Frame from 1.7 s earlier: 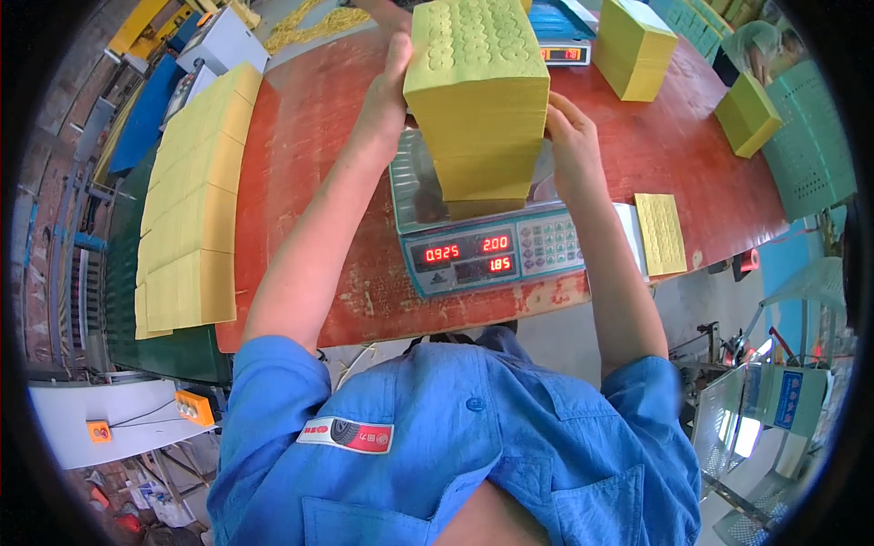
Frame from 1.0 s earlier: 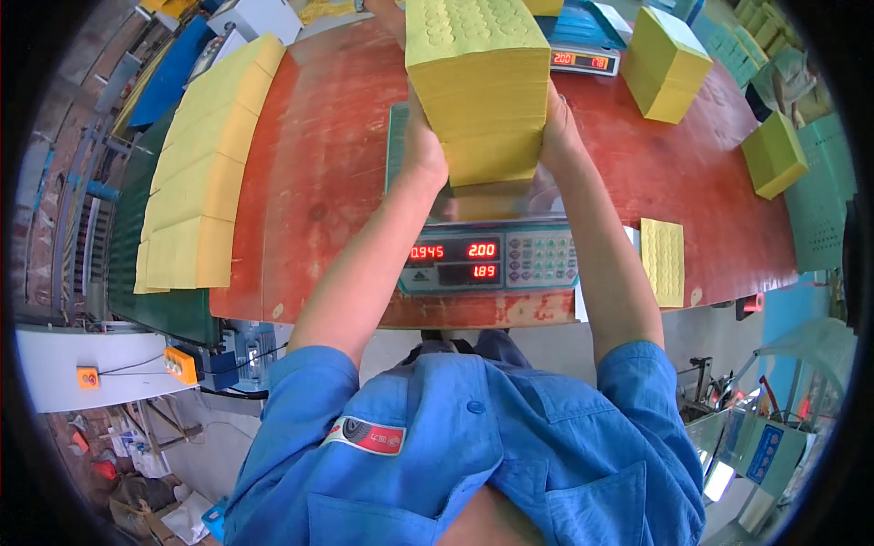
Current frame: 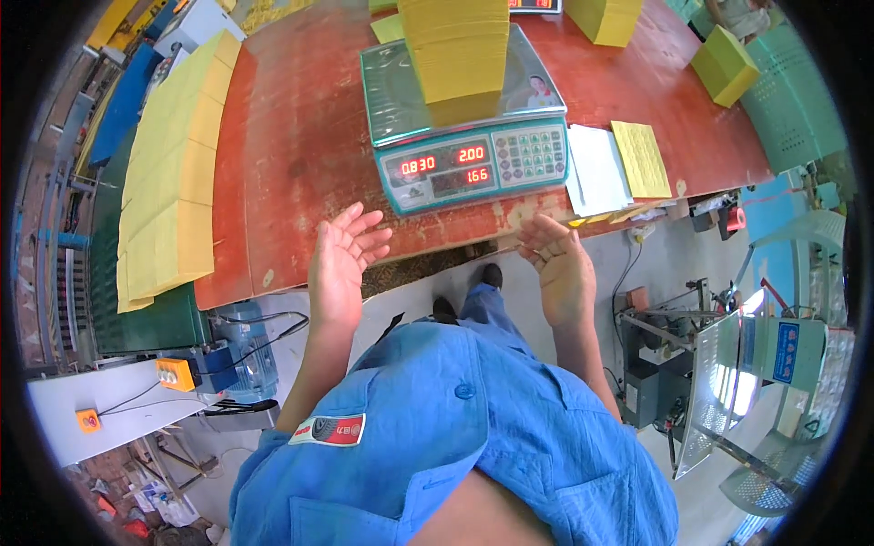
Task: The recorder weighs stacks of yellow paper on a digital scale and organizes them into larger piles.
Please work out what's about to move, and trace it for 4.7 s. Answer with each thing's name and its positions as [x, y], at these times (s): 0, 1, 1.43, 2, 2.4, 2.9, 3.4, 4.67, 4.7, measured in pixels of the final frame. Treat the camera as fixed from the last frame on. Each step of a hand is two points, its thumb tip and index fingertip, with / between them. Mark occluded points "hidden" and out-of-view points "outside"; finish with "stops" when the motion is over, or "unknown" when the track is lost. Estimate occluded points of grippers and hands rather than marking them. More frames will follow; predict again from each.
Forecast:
thin sheaf of yellow paper: [388, 27] [388, 27] [388, 27] [388, 27] [388, 27] [388, 27] [398, 25] [315, 239] [309, 239]
left hand: [317, 224]/[359, 208] [360, 144]/[387, 136] [420, 99]/[442, 95] [291, 150]/[310, 141] [239, 168]/[252, 163] [393, 46]/[392, 39] [411, 55]/[410, 52] [302, 268]/[300, 237] [298, 263]/[297, 232]
right hand: [576, 231]/[540, 215] [557, 179]/[525, 178] [531, 172]/[506, 174] [423, 206]/[408, 214] [332, 240]/[326, 242] [361, 259]/[358, 246] [358, 259]/[356, 246] [364, 262]/[350, 237] [360, 256]/[346, 232]

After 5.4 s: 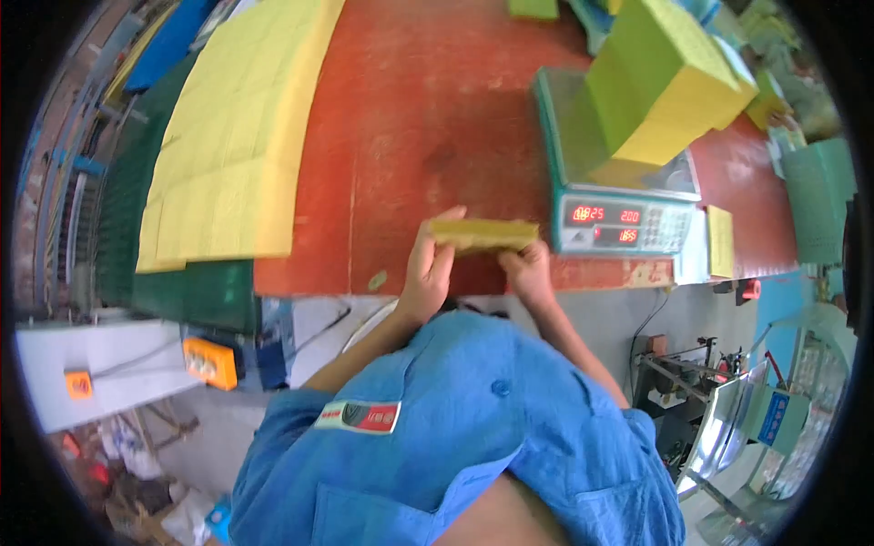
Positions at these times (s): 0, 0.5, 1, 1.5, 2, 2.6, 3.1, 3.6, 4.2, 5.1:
thin sheaf of yellow paper: [482, 235] [489, 178] [685, 19] [669, 31] [662, 33] [661, 39] [658, 36] [663, 34] hidden hidden
left hand: [448, 242]/[457, 217] [442, 202]/[452, 195] [657, 3]/[649, 16] [649, 18]/[637, 33] [645, 22]/[636, 39] [635, 27]/[628, 48] [630, 17]/[615, 43] [472, 255]/[478, 283] [418, 312]/[422, 334] [470, 305]/[472, 321]
right hand: [500, 258]/[490, 237] [524, 229]/[529, 210] [721, 41]/[718, 24] [701, 49]/[693, 32] [693, 50]/[687, 35] [694, 59]/[692, 46] [700, 62]/[692, 50] [649, 240]/[643, 227] [564, 325]/[554, 315] [560, 333]/[554, 325]

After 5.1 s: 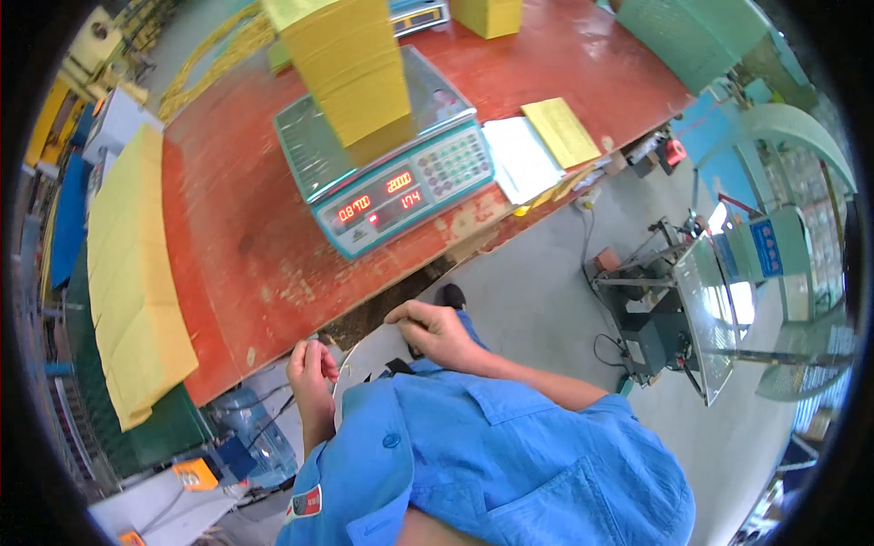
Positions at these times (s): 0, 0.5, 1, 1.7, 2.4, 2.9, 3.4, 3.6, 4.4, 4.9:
few embossed yellow paper sheets: [560, 132] [560, 132] [560, 132] [560, 132] [560, 132] [574, 150] [563, 63] outside [322, 1] [323, 1]
left hand: [314, 341]/[324, 354] [320, 288]/[330, 292] [224, 276]/[232, 281] [260, 263]/[269, 268] [540, 192]/[538, 177] [553, 172]/[553, 154] [510, 89]/[514, 92] outside [273, 17]/[272, 31] [271, 21]/[274, 34]
right hand: [401, 326]/[392, 321] [378, 299]/[367, 295] [316, 325]/[307, 313] [293, 324]/[296, 309] [590, 178]/[587, 174] [593, 166]/[592, 169] [618, 111]/[615, 102] outside outside outside

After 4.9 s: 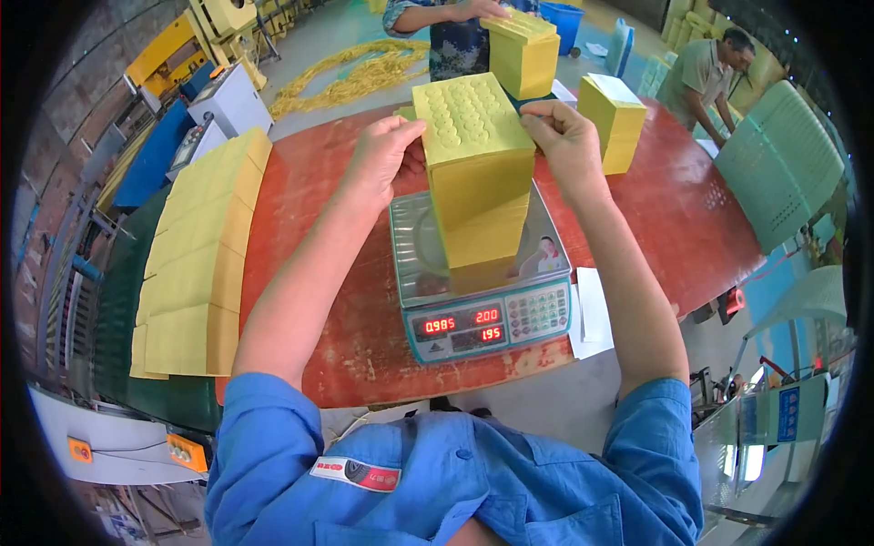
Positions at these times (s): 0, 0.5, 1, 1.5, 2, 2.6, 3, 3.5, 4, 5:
few embossed yellow paper sheets: [471, 117] [454, 119] [418, 121] [403, 110] [486, 84] [643, 270] [650, 283] stops
short block of yellow paper: [205, 344] [205, 344] [205, 344] [205, 344] [205, 344] [205, 344] [205, 344] [205, 344] [214, 341] [263, 358]
left hand: [421, 123]/[421, 138] [410, 113]/[404, 131] [378, 124]/[371, 136] [350, 99]/[344, 113] [461, 23]/[447, 23] [626, 263]/[622, 270] [587, 295]/[585, 299] [398, 380]/[406, 379] [200, 347]/[195, 341] [272, 392]/[254, 364]
right hand: [524, 122]/[523, 117] [595, 211]/[586, 207] [612, 260]/[606, 258] [617, 266]/[611, 265] [637, 284]/[631, 281] [665, 282]/[651, 273] [664, 291]/[666, 274] [536, 328]/[529, 332] [395, 410]/[388, 409] [334, 409]/[330, 405]

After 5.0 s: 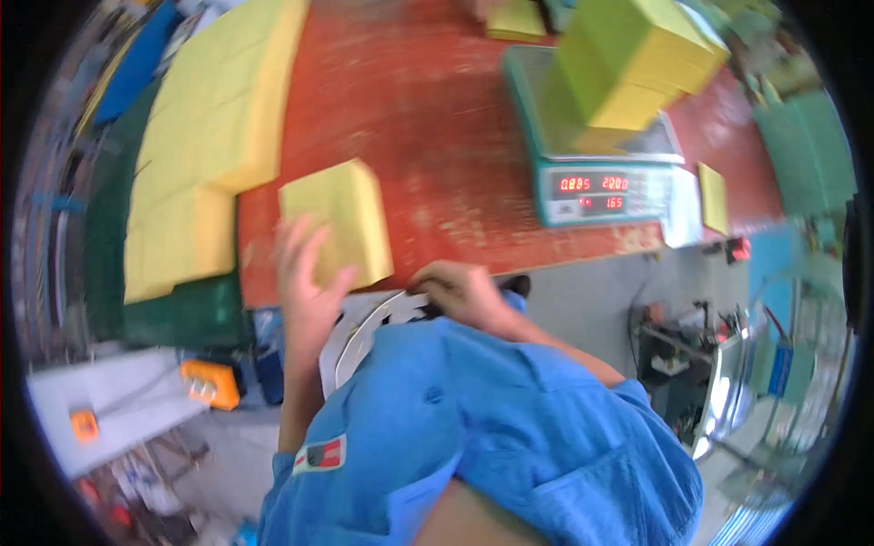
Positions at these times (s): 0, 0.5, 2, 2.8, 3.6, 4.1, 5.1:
tall stack of yellow paper: [635, 57] [635, 57] [635, 57] [635, 57] [635, 57] [635, 57] [605, 39]
short block of yellow paper: [337, 222] [332, 228] [465, 25] stops
thin sheaf of yellow paper: hidden hidden [485, 201] outside outside outside outside
left hand: [345, 271]/[321, 233] [341, 293]/[336, 266] [456, 223]/[458, 197] outside outside outside outside
right hand: [427, 287]/[420, 282] [438, 288]/[429, 285] [514, 214]/[507, 200] outside [663, 5]/outside [670, 6]/[661, 0] [670, 11]/[663, 1]

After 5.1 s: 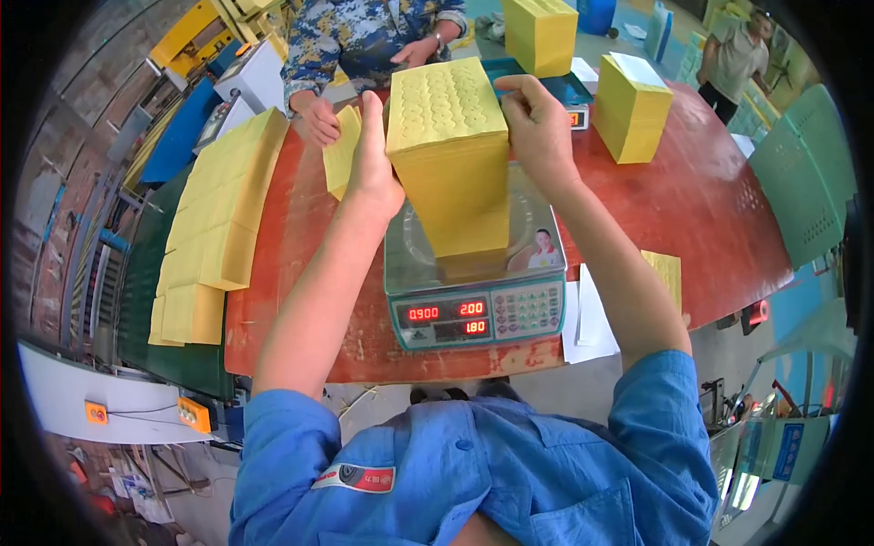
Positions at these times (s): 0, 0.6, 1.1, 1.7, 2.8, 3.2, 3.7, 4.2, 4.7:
tall stack of yellow paper: [453, 161] [487, 165] stops
thin sheaf of yellow paper: hidden hidden hidden hidden [365, 151] [343, 200] [335, 330] [344, 209] [449, 92]
left hand: [367, 96]/[420, 95] [336, 377]/[352, 387] [328, 393]/[341, 398] [332, 295]/[340, 296] [363, 187]/[363, 188] [344, 236]/[342, 236] [313, 360]/[312, 347] [290, 229]/[307, 217] [401, 91]/[393, 115]
right hand: [503, 100]/[499, 89] [498, 382]/[492, 375] [463, 410]/[456, 402] [416, 403]/[411, 396] [390, 388]/[385, 374] [377, 343]/[373, 333] [347, 348]/[348, 326] [383, 233]/[394, 184] [485, 74]/[498, 56]

